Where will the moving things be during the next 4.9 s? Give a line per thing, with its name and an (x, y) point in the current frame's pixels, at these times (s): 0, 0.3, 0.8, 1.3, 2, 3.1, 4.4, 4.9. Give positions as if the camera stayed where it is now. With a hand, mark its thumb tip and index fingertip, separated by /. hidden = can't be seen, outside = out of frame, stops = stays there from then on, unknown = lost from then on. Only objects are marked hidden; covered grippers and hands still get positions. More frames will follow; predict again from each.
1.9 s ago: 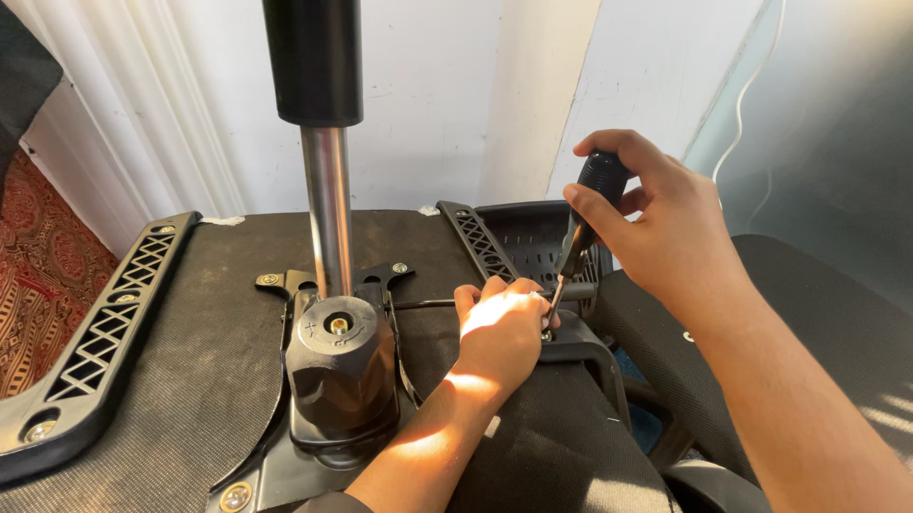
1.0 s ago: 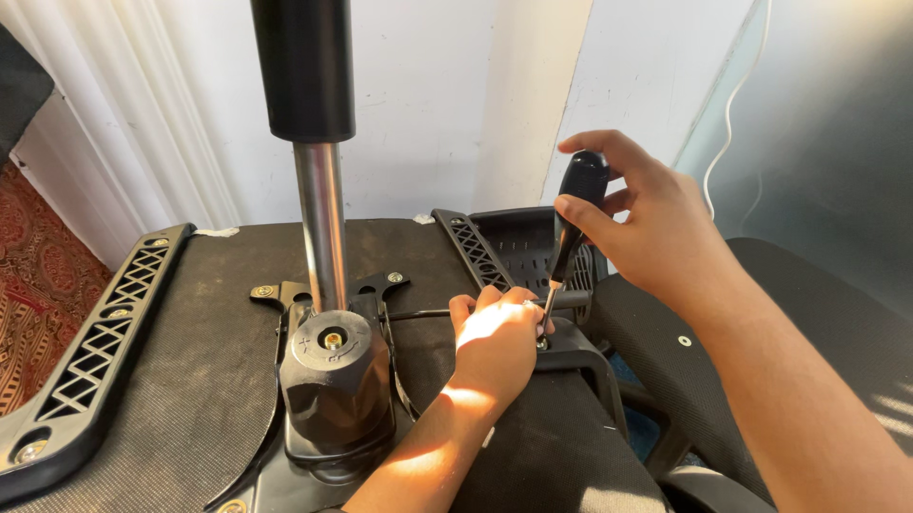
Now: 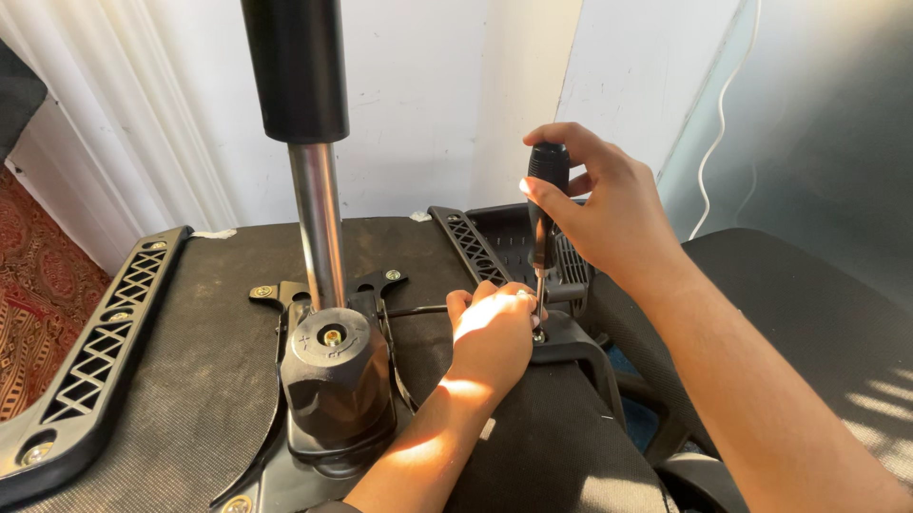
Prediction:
black-handled screwdriver: (544, 228) (562, 224) (564, 222) (578, 221) (603, 210) (539, 300) (530, 298) (476, 266)
left hand: (529, 316)/(535, 322) (534, 312)/(538, 318) (528, 310)/(542, 315) (533, 310)/(542, 315) (544, 288)/(543, 282) (548, 278)/(533, 273) (533, 272)/(520, 269) (482, 242)/(465, 240)
right hand: (523, 186)/(527, 142) (539, 179)/(572, 140) (554, 196)/(574, 141) (573, 191)/(597, 146) (625, 145)/(662, 122) (662, 324)/(662, 323) (690, 349)/(704, 346) (589, 214)/(587, 215)

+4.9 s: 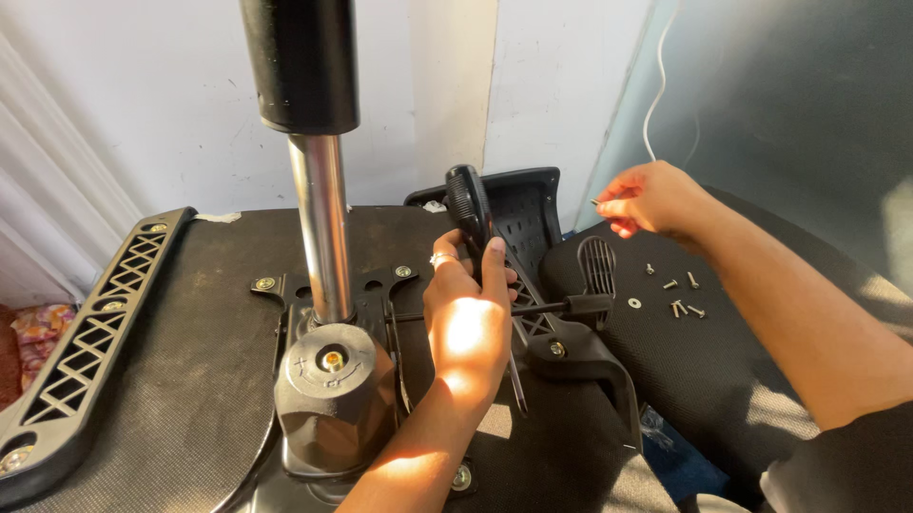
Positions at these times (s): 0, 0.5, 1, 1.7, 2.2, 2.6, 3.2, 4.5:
black-handled screwdriver: (486, 268) (477, 280) (475, 281) (470, 281) (470, 278) (474, 265) (461, 249) (463, 246)
small metal screw: (598, 204) hidden hidden hidden hidden hidden hidden (494, 230)
left hand: (495, 243)/(474, 237) (486, 251)/(453, 251) (479, 251)/(454, 255) (473, 250)/(456, 256) (473, 250)/(458, 258) (486, 246)/(455, 240) (468, 229)/(434, 228) (469, 229)/(441, 229)
right hand: (605, 210)/(602, 210) (517, 250)/(522, 251) (489, 270)/(511, 277) (485, 263)/(499, 271) (484, 262)/(516, 264) (493, 253)/(514, 253) (480, 247)/(514, 245) (503, 229)/(494, 229)

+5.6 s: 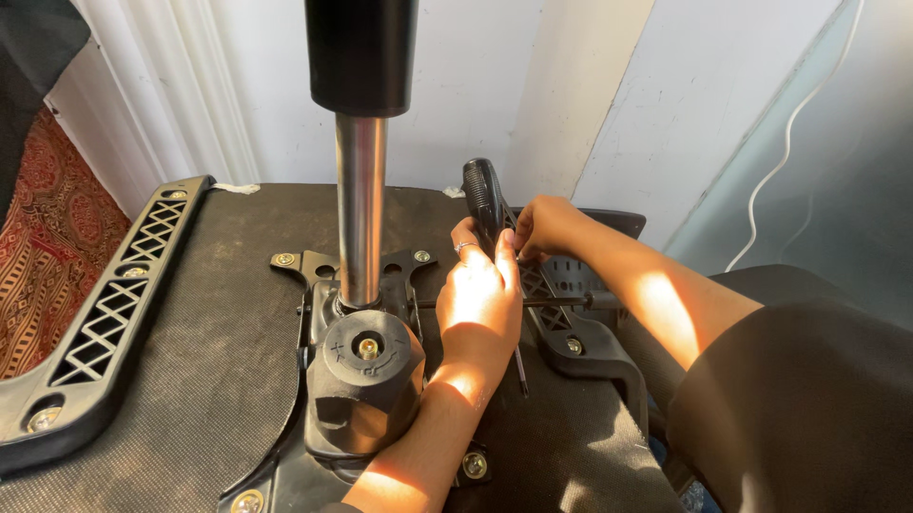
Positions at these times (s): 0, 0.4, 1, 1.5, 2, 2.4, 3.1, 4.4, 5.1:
black-handled screwdriver: (496, 252) (492, 253) (580, 163) (586, 160) (582, 166) (580, 164) (589, 175) (589, 174) (566, 167)
left hand: (506, 235)/(472, 229) (503, 231)/(477, 227) (527, 241)/(499, 236) (521, 268)/(516, 278) (522, 266)/(518, 279) (521, 269)/(517, 283) (521, 301)/(516, 301) (525, 301)/(520, 305) (529, 287)/(518, 309)
right hand: (524, 260)/(520, 247) (525, 209)/(513, 209) (576, 127)/(593, 111) (579, 138)/(626, 68) (574, 144)/(619, 76) (574, 142)/(618, 75) (588, 148)/(641, 85) (589, 145)/(638, 83) (564, 133)/(590, 82)

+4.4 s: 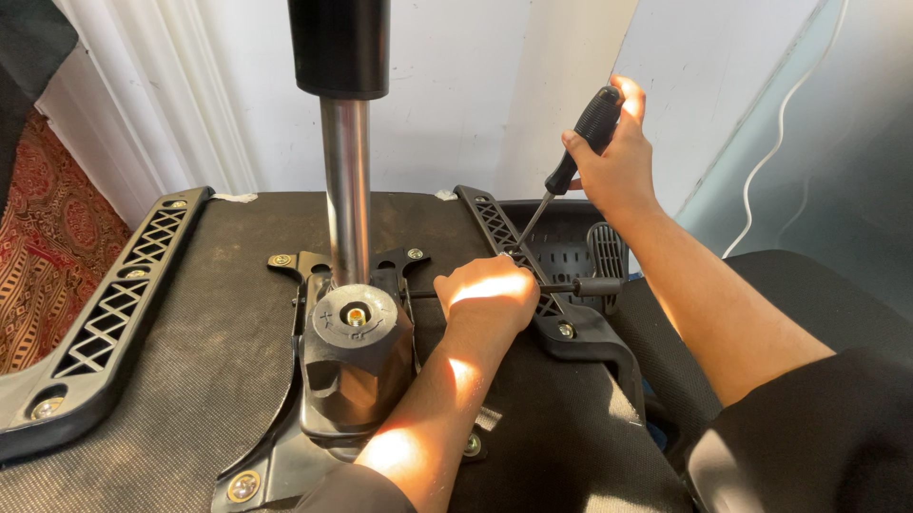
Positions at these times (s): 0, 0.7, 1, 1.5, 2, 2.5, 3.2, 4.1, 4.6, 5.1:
black-handled screwdriver: (569, 165) (545, 159) (545, 161) (550, 161) (540, 163) stops
right hand: (567, 137)/(611, 77) (542, 126)/(565, 77) (563, 109)/(564, 71) (559, 96)/(583, 87) (546, 94)/(554, 81) (535, 102)/(544, 88) (559, 102)/(550, 77) (529, 114)/(539, 85) (530, 115)/(547, 89) (537, 104)/(553, 86)

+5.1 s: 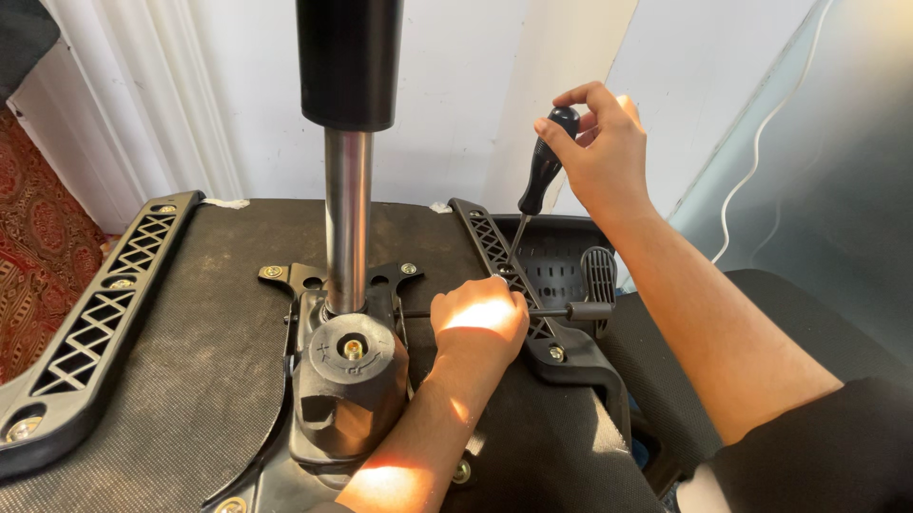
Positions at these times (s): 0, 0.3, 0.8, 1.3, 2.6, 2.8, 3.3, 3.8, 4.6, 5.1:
left hand: (509, 296)/(500, 323) (512, 294)/(502, 319) (526, 289)/(530, 233) (522, 292)/(528, 216) (505, 295)/(514, 229) stops
right hand: (540, 124)/(556, 107) (561, 124)/(560, 101) (566, 128)/(557, 98) (553, 137)/(542, 103) (581, 137)/(566, 95) (568, 138)/(571, 102) (568, 140)/(571, 106) (567, 144)/(566, 106) (557, 148)/(561, 124) (550, 139)/(561, 107)

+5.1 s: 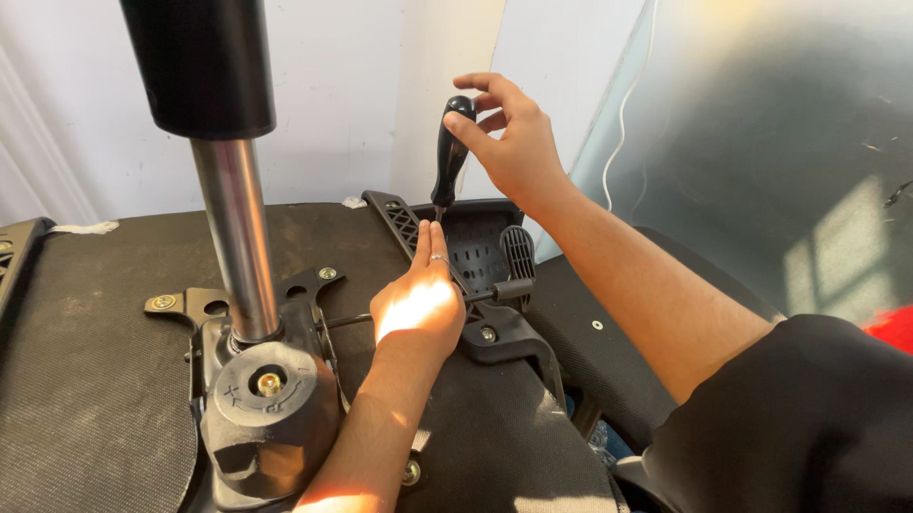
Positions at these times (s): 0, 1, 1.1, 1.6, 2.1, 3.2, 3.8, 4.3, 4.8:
left hand: (431, 288)/(428, 222) (436, 268)/(432, 232) (436, 282)/(422, 232) (442, 285)/(440, 295) (446, 283)/(443, 295) stops
right hand: (452, 123)/(458, 89) (468, 117)/(458, 75) (461, 116)/(461, 74) (456, 116)/(444, 77) (453, 104)/(446, 72) (456, 107)/(470, 86) (455, 118)/(451, 77) (450, 104)/(434, 70) (454, 105)/(451, 77)

